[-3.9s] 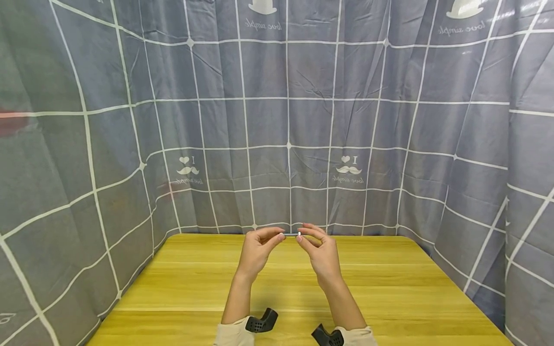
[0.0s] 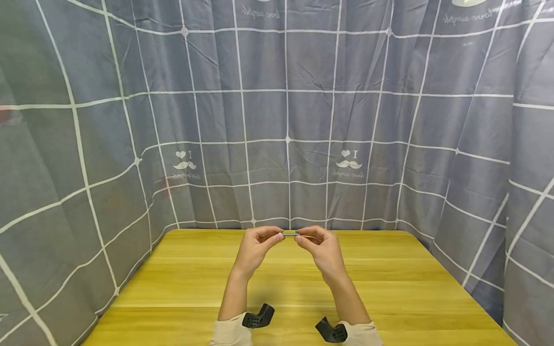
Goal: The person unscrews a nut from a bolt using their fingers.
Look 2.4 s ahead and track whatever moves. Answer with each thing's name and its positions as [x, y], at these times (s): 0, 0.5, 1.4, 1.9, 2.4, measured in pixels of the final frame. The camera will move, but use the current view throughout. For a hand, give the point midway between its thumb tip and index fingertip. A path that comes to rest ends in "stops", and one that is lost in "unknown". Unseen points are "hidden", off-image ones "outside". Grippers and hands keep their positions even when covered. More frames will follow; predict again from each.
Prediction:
metal bolt: [288, 235] [289, 238] [284, 239] [277, 250] [273, 259]
small metal nut: [297, 235] [298, 236] [311, 239] [320, 248] [324, 258]
left hand: [282, 236] [282, 241] [276, 242] [270, 252] [266, 262]
right hand: [294, 236] [293, 238] [307, 242] [317, 249] [320, 260]

